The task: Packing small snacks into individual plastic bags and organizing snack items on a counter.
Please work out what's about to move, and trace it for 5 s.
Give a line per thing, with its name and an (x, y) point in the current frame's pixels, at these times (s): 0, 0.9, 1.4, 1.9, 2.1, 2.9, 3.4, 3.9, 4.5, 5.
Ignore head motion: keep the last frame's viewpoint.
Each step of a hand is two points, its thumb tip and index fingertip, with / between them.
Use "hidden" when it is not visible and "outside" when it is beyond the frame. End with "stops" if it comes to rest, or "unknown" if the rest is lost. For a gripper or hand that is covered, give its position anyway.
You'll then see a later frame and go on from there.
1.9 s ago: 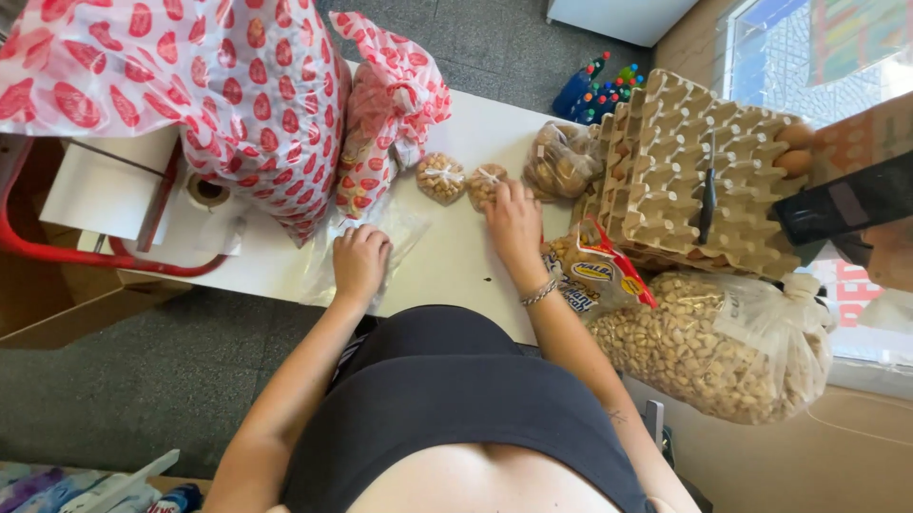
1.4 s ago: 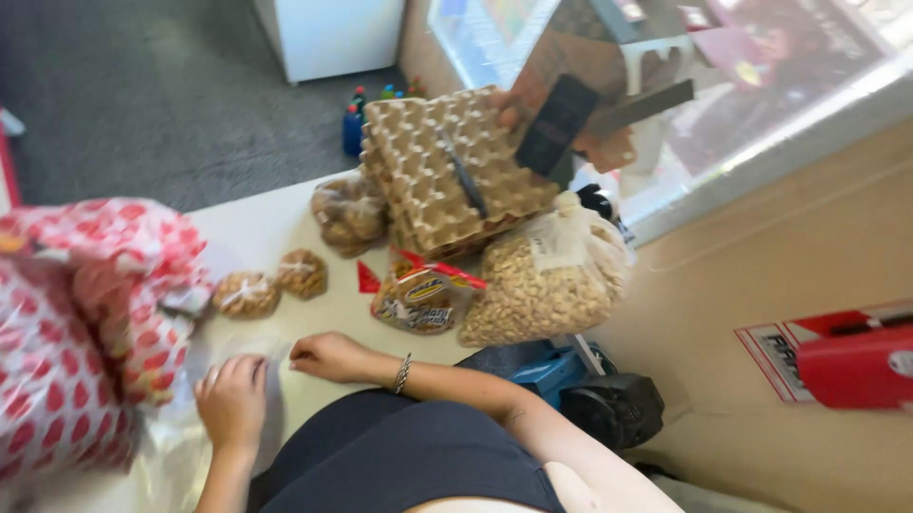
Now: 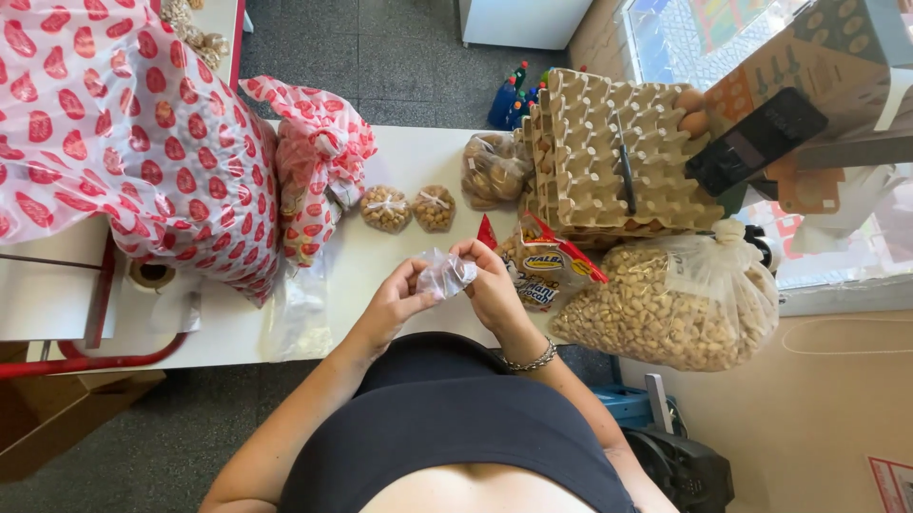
Malba peanut snack packet: (542, 268) (542, 268) (542, 268) (542, 268) (542, 268) (542, 268) (539, 262) (531, 265) (531, 262) (501, 263)
small clear plastic snack bag: (444, 274) (448, 271) (468, 267) (458, 298) (456, 329) (443, 255) (419, 255) (406, 250) (411, 253) (432, 262)
left hand: (434, 294)/(432, 272) (444, 294)/(444, 276) (452, 285)/(445, 279) (425, 269)/(441, 281) (444, 336)/(442, 339) (410, 271)/(415, 272) (398, 276)/(403, 277) (389, 271)/(394, 268) (396, 279)/(398, 276) (420, 285)/(419, 284)
right hand: (453, 269)/(449, 255) (475, 259)/(466, 231) (483, 237)/(461, 230) (508, 262)/(514, 277) (493, 270)/(490, 293) (460, 306)/(443, 280) (537, 287)/(571, 273) (560, 280)/(563, 267) (566, 283)/(558, 267) (538, 252)/(546, 267)

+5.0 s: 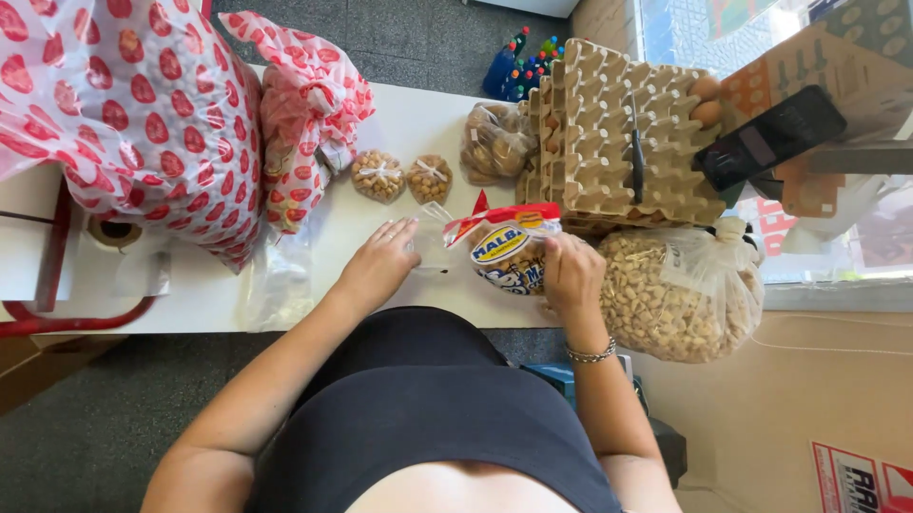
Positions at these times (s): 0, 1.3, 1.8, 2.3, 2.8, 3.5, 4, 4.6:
Malba peanut snack packet: (505, 248) (476, 237) (469, 238) (467, 243) (469, 247) (526, 257) (547, 248) (556, 247)
small clear plastic snack bag: (429, 239) (428, 255) (423, 255) (420, 254) (416, 255) (422, 253) (427, 254) (424, 238)
left hand: (416, 263)/(414, 262) (414, 272)/(413, 269) (409, 272)/(411, 269) (405, 274)/(408, 270) (402, 275)/(408, 271) (401, 269)/(409, 265) (400, 265)/(418, 253) (393, 250)/(390, 252)
right hand: (546, 239)/(550, 254) (510, 228)/(529, 232) (502, 233)/(525, 238) (497, 237)/(518, 243) (499, 244)/(517, 247) (579, 266)/(552, 257) (573, 267)/(612, 263) (458, 244)/(454, 243)

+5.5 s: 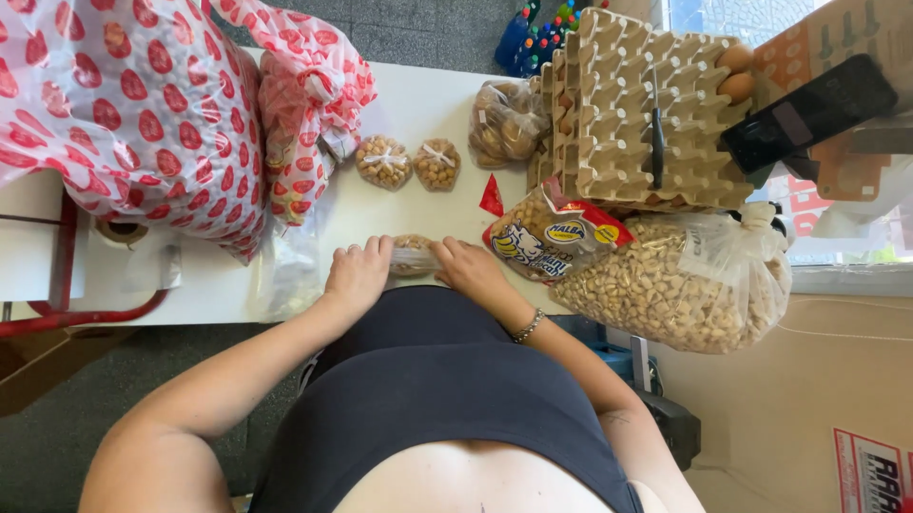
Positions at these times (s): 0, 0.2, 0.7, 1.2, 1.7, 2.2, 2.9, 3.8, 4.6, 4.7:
small clear plastic snack bag: (412, 256) (406, 269) (408, 232) (442, 273) (425, 246) (421, 249) (401, 237) (417, 245) (438, 251) (436, 246)
left hand: (378, 264)/(383, 252) (389, 271)/(373, 277) (397, 241)/(408, 247) (429, 269)/(432, 268) (413, 231)/(416, 210) (407, 217)/(402, 202) (395, 222)/(402, 224) (400, 229)/(398, 227) (434, 220)/(431, 218) (432, 221)/(430, 215)
right hand: (435, 280)/(434, 251) (418, 265)/(428, 266) (417, 275)/(424, 273) (429, 244)/(435, 242) (429, 225)/(425, 220) (419, 207)/(417, 212) (411, 231)/(388, 192) (433, 223)/(429, 225) (442, 232)/(436, 229) (441, 221)/(437, 220)

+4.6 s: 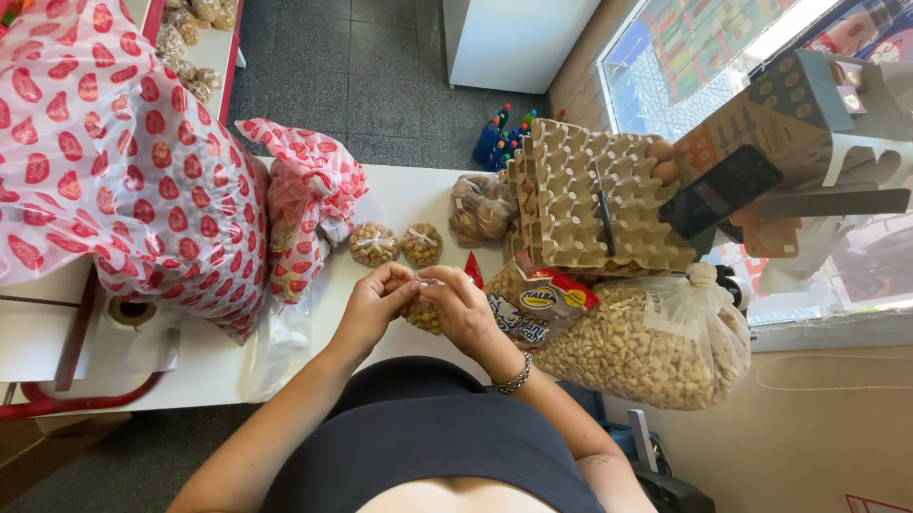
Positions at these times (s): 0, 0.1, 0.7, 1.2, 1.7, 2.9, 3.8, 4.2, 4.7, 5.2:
small clear plastic snack bag: (424, 311) (422, 306) (411, 312) (418, 309) (422, 315) (408, 321) (402, 266) (403, 207) (400, 214) (400, 214)
left hand: (420, 285)/(417, 283) (418, 285)/(416, 280) (410, 299)/(410, 293) (422, 299)/(425, 293) (418, 309)/(418, 305) (407, 309)/(410, 309) (402, 289)/(403, 247) (404, 230)/(411, 200) (299, 353)/(288, 348) (307, 339)/(307, 337)
right hand: (426, 291)/(420, 290) (425, 282)/(421, 282) (413, 289)/(417, 293) (425, 296)/(424, 286) (418, 307)/(418, 305) (412, 320)/(424, 324) (456, 330)/(445, 325) (455, 336)/(444, 331) (429, 348)/(419, 347) (408, 359)/(398, 359)

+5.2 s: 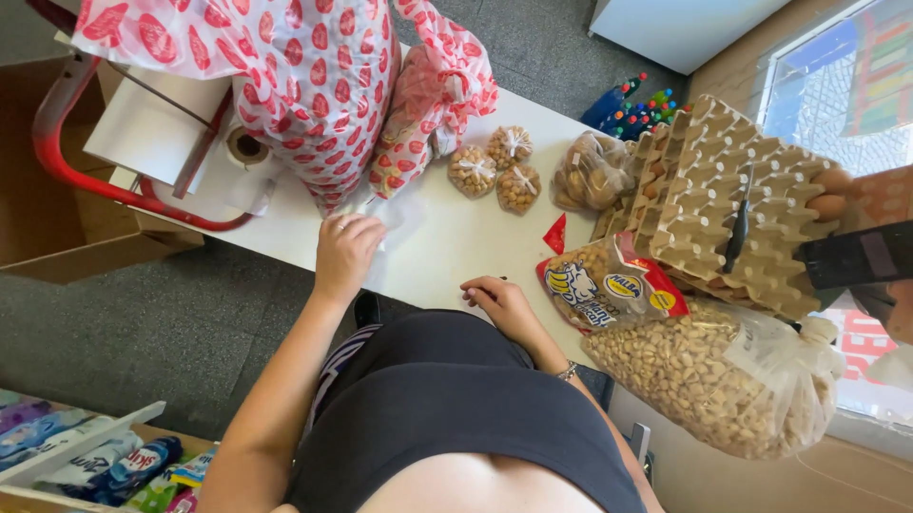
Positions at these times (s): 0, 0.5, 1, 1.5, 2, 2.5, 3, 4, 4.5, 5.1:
small clear plastic snack bag: (377, 221) (488, 251) (509, 255) (534, 235) (542, 249) (555, 295) (529, 242) (509, 233) (504, 244) (485, 240)
left hand: (386, 235)/(386, 232) (484, 278)/(475, 262) (487, 258)/(472, 251) (521, 261)/(531, 252) (532, 215)/(528, 226) (541, 277)/(512, 300) (493, 270)/(494, 252) (472, 237)/(484, 236) (476, 241)/(481, 244) (465, 239)/(472, 241)
right hand: (472, 290)/(462, 287) (474, 270)/(488, 259) (539, 249)/(545, 255) (560, 239)/(563, 224) (553, 251)/(552, 245) (585, 271)/(574, 289) (528, 287)/(535, 276) (568, 286)/(575, 271) (636, 294)/(632, 299) (648, 309)/(621, 298)

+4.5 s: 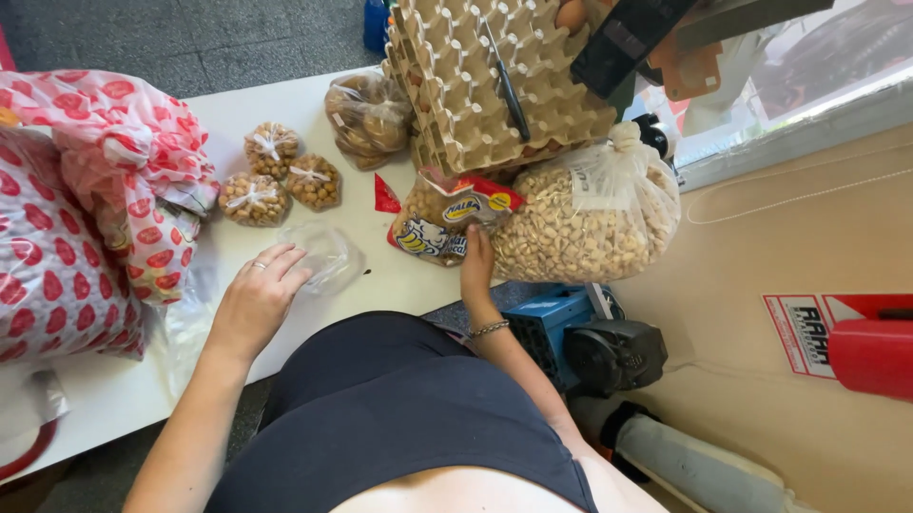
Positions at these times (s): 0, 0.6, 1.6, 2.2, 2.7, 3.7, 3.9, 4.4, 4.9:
Malba peanut snack packet: (449, 218) (435, 232) (353, 251) (342, 246) (339, 245) (404, 241) (446, 212) (437, 215) (437, 215)
small clear plastic snack bag: (324, 258) (302, 269) (315, 265) (314, 261) (315, 261) (318, 250) (324, 247) (322, 247) (311, 251)
left hand: (297, 275)/(306, 272) (285, 280)/(295, 276) (318, 283)/(328, 274) (319, 282)/(325, 276) (317, 283)/(321, 278) (307, 277)/(315, 272) (307, 275)/(315, 268) (280, 253)/(288, 229) (280, 270)/(276, 284)
right hand: (471, 214)/(478, 214) (482, 226)/(461, 228) (380, 229)/(400, 224) (357, 230)/(379, 222) (351, 231)/(376, 223) (459, 249)/(435, 235) (491, 219)/(485, 203) (446, 256)/(460, 233) (347, 234)/(347, 230)

